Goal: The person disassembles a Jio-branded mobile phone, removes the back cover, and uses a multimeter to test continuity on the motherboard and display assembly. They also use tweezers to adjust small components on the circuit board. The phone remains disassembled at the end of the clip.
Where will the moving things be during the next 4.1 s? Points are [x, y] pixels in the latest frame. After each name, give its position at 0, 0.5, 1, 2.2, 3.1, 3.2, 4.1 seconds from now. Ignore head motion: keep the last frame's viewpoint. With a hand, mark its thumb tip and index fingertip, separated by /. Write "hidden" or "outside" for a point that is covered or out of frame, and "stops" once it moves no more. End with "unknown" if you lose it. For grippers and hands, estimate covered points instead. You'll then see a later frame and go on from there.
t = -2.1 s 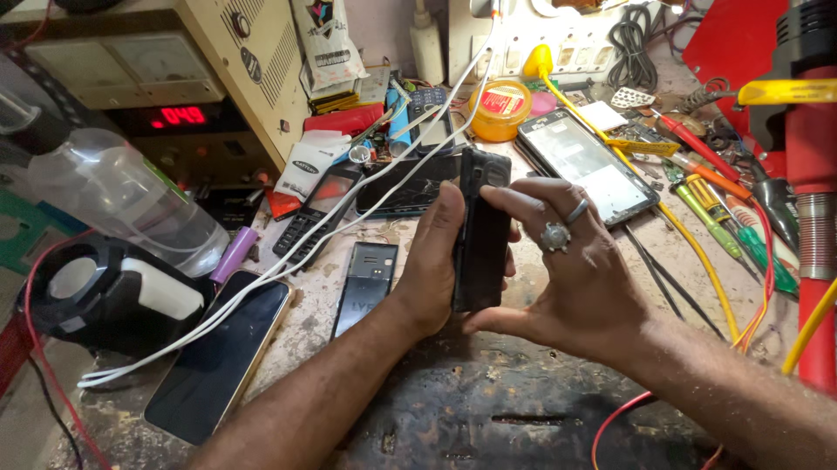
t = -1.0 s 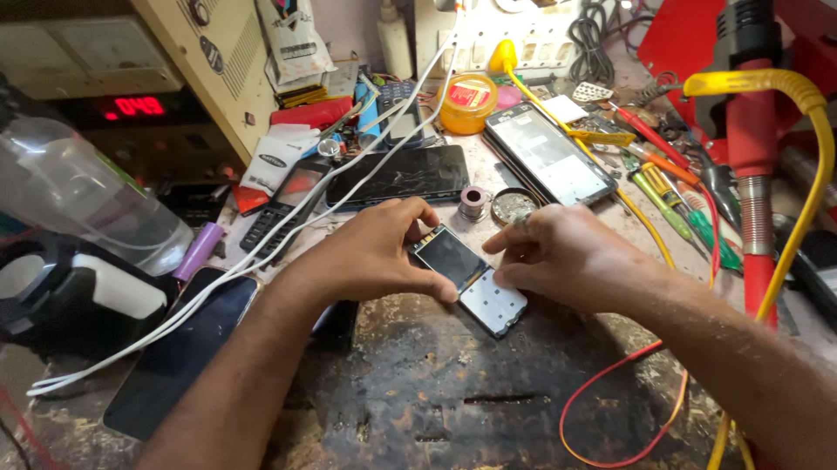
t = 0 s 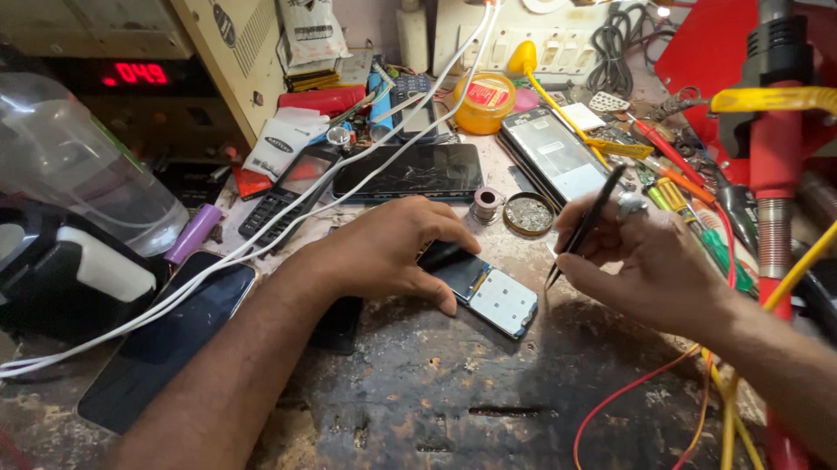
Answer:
Jio phone body with screen and bare keypad board: [477, 287] [479, 281] [478, 277] [483, 280] [482, 283] [482, 283] [456, 284]
black tweezers: [586, 225] [571, 204] [561, 205] [553, 201] [548, 203] [547, 202] [568, 191]
left hand: [453, 321]/[473, 252] [454, 316]/[469, 248] [452, 309]/[469, 242] [480, 318]/[477, 230] [480, 336]/[495, 264] [480, 335]/[495, 264] [445, 334]/[475, 265]
right hand: [563, 263]/[563, 232] [548, 234]/[538, 231] [539, 231]/[529, 226] [525, 249]/[515, 235] [520, 251]/[511, 237] [518, 252]/[511, 237] [553, 233]/[551, 203]

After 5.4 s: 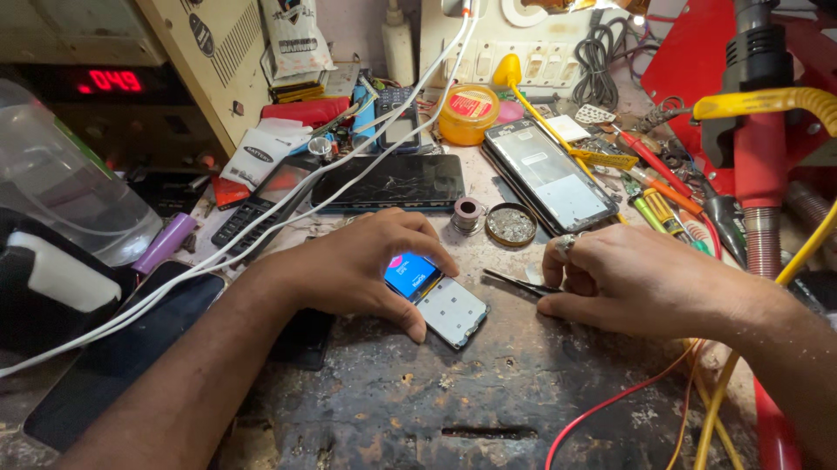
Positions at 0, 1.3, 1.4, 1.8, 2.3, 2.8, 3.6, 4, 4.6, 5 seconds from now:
Jio phone body with screen and bare keypad board: [430, 291] [428, 294] [423, 296] [424, 292] [412, 289] stops
black tweezers: [526, 286] [546, 289] stops
left hand: [421, 346]/[455, 279] [392, 321]/[425, 250] [389, 321]/[424, 256] [422, 344]/[390, 215] [418, 369]/[400, 215] [435, 377]/[454, 333] outside unknown
right hand: [538, 314]/[558, 292] [528, 276]/[520, 250] [528, 275]/[526, 252] [572, 251]/[588, 247] [544, 324]/[553, 280] [545, 312]/[552, 265] [537, 310]/[543, 268] [540, 310]/[544, 269] [546, 309]/[550, 268] [545, 308]/[550, 274]

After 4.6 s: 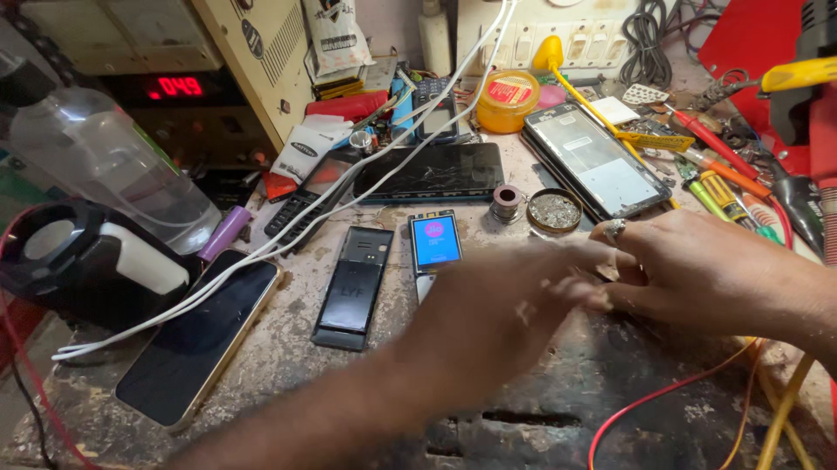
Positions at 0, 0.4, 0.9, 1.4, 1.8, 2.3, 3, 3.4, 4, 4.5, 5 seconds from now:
Jio phone body with screen and bare keypad board: [435, 261] [435, 261] [440, 268] [486, 248] [529, 205] [520, 206] [501, 207] [499, 210] [491, 206] [483, 212] [511, 283]
black tweezers: [586, 274] [586, 274] [586, 274] [586, 274] hidden hidden [615, 229] [626, 199] [579, 257] [552, 312] [561, 323]
left hand: [575, 310]/[570, 293] [446, 226]/[420, 178] [443, 355]/[428, 188] [486, 328]/[494, 151] [535, 279]/[480, 124] [521, 248]/[521, 207] [518, 248]/[511, 206] [514, 251]/[511, 218] [503, 244]/[499, 216] [497, 248]/[484, 220] [503, 289]/[468, 263]
right hand: [588, 299]/[593, 258] [587, 298]/[593, 263] [588, 301]/[595, 266] [542, 271]/[547, 222] [547, 247]/[517, 217] [547, 235]/[550, 211] [608, 222]/[621, 226] [613, 206]/[618, 190] [575, 272]/[565, 255] [590, 297]/[569, 267] [581, 311]/[562, 284]

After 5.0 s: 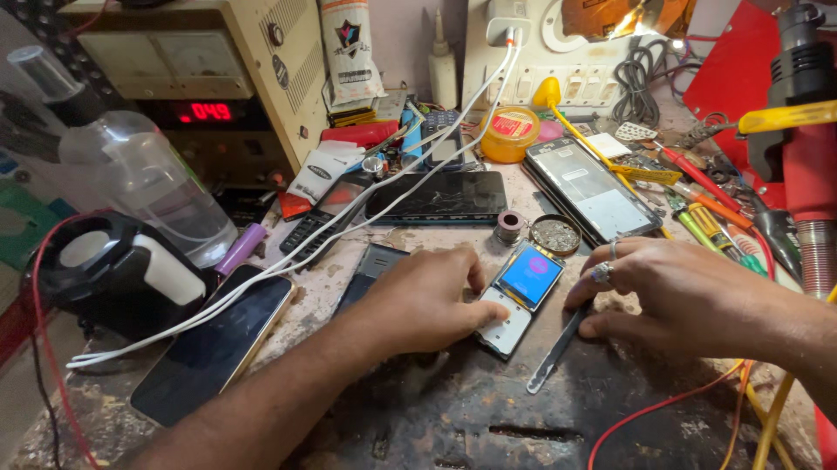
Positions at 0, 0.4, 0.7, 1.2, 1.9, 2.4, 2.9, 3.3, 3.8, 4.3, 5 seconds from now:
Jio phone body with screen and bare keypad board: [519, 299] [514, 264] stops
black tweezers: [562, 342] [562, 341] [561, 339] [624, 299] [633, 283] [643, 264] stops
black phone front housing with keypad: [324, 219] [331, 208] [327, 203] [583, 328] [537, 343] [527, 340] [568, 347] [528, 364] [528, 364] [531, 363] [575, 374]
red test probe: [698, 171] [698, 171] [698, 171] [698, 171] [698, 171] [673, 165] [640, 191] [582, 235] [373, 197] [392, 182] [477, 302]
orange test probe with indicator light: [718, 206] [718, 206] [718, 206] [718, 206] [718, 206] hidden hidden hidden [608, 276] [522, 420] [666, 438]
left hand: [505, 309]/[471, 284] [338, 208]/[304, 200] [340, 232]/[307, 205] [528, 321]/[534, 311] [525, 386]/[515, 364] [547, 423]/[509, 382] [568, 384]/[558, 361] [539, 288]/[553, 230] [427, 174]/[451, 158] [380, 149]/[457, 167] [529, 315]/[523, 302]
right hand: [581, 333]/[561, 306] [580, 336]/[562, 300] [576, 339]/[550, 296] [646, 292]/[610, 291] [539, 271]/[560, 243] [692, 212]/[689, 204] [692, 203]/[696, 175] [622, 291]/[618, 287] [628, 254]/[582, 239] [541, 457]/[517, 430] [631, 468]/[619, 427]

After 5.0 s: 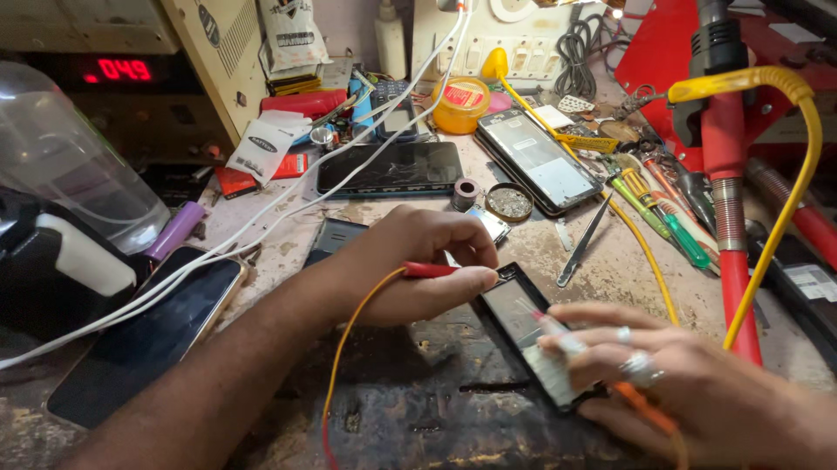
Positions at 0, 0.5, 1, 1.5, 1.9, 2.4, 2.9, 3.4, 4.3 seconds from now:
red test probe: [442, 272] [442, 279] [450, 287] [456, 292] [460, 295] stops
orange test probe with indicator light: [615, 384] [610, 295] [589, 318] stops
left hand: [490, 283]/[483, 271] [474, 293]/[480, 278] [467, 302]/[484, 269] [473, 308]/[489, 257] [472, 311]/[489, 246] [471, 314]/[487, 248] [474, 315]/[488, 241] [478, 313]/[490, 237] [477, 316]/[491, 232]
right hand: [584, 415]/[574, 380] [553, 292]/[545, 282] [541, 317]/[535, 294] stops

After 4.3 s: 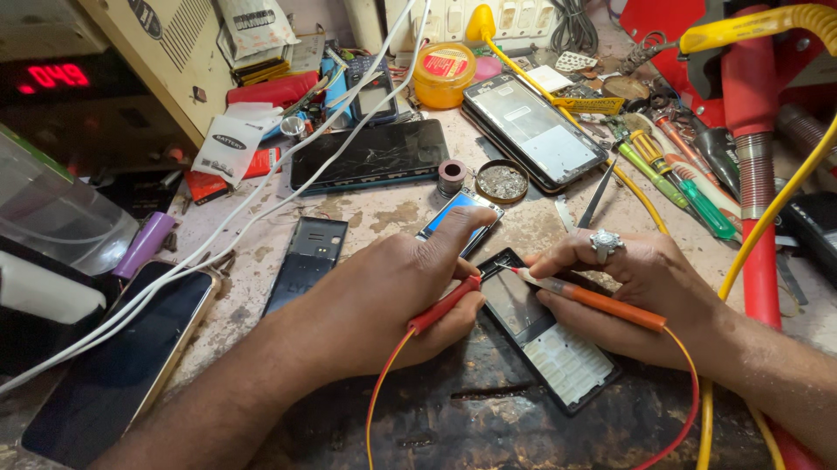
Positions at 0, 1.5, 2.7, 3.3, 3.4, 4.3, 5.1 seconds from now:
black phone front housing with keypad: [545, 332] [545, 332] [532, 329] [545, 304] stops
red test probe: [445, 304] [442, 303] [424, 237] [441, 220] [445, 224] [437, 216] [436, 216]
orange test probe with indicator light: [595, 299] [594, 298] [623, 313] [653, 325] [636, 326] [593, 329] [580, 327]
left hand: [475, 310]/[485, 218] [473, 310]/[477, 217] [481, 270]/[476, 246] [481, 257]/[456, 245] [483, 259]/[461, 248] [482, 255]/[453, 240] [482, 255]/[454, 241]
right hand: [553, 300]/[540, 275] [551, 295]/[536, 279] [540, 345]/[550, 269] [572, 300]/[548, 274] [571, 309]/[561, 278] [549, 332]/[552, 305] [545, 332]/[537, 305]

